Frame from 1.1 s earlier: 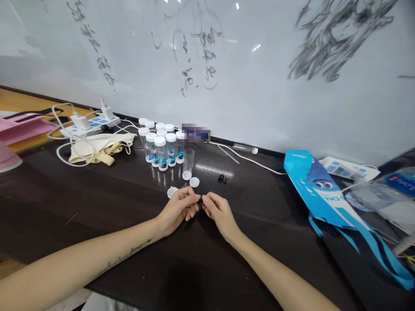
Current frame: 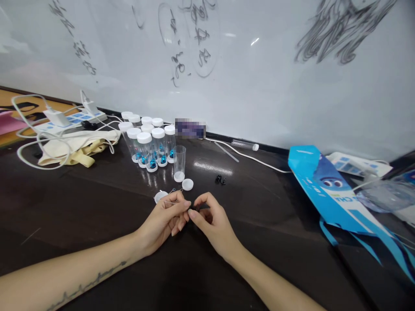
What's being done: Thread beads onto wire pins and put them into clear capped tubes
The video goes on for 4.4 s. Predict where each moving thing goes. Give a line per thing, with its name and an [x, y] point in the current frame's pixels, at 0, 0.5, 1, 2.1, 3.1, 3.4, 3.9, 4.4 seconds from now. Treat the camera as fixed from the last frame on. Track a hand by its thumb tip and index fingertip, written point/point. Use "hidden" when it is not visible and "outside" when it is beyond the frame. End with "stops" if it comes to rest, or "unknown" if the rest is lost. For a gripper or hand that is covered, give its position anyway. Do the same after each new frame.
right hand: [190, 210]/[196, 211] [190, 211]/[195, 212] [195, 204]/[194, 222] [192, 208]/[196, 214] [192, 207]/[196, 217] [193, 206]/[197, 220] [191, 209]/[197, 214] [195, 204]/[197, 219]

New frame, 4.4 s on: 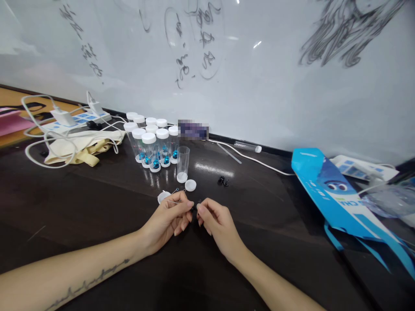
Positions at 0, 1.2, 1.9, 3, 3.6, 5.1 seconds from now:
left hand: [195, 201]/[186, 209] [197, 204]/[197, 203] [196, 202]/[187, 208] stops
right hand: [198, 205]/[200, 220] [198, 209]/[200, 216] [199, 205]/[198, 214] [195, 212]/[199, 208] [195, 210]/[199, 208] [206, 199]/[198, 215]

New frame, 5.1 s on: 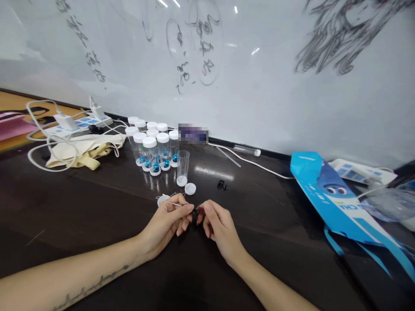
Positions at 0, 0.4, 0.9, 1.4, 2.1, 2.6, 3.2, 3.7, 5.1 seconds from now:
right hand: [205, 203]/[198, 219] [205, 203]/[197, 211] [196, 210]/[197, 215] [194, 215]/[198, 211] [196, 210]/[197, 214] [195, 213]/[198, 211] [195, 210]/[196, 216] [197, 209]/[196, 217] [216, 151]/[205, 142]

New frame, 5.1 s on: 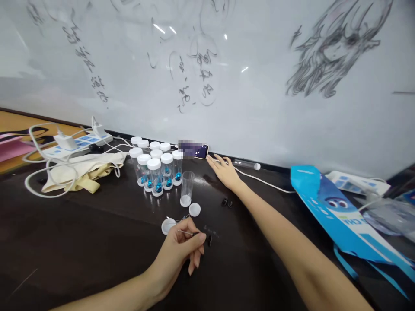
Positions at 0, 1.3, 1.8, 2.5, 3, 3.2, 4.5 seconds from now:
right hand: [218, 168]/[206, 158] [237, 220]/[225, 230] [209, 236]/[208, 255] [203, 243]/[207, 242] [204, 242]/[210, 249] [208, 237]/[208, 246] [204, 241]/[207, 244]

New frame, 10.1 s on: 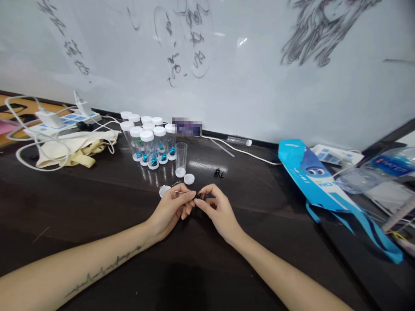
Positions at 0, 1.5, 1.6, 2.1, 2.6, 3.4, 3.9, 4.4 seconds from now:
right hand: [196, 200]/[201, 198] [197, 198]/[201, 201] [196, 200]/[201, 198] [199, 196]/[201, 201] [200, 193]/[201, 207] [209, 188]/[201, 196] [211, 187]/[201, 196] [210, 187]/[200, 200]

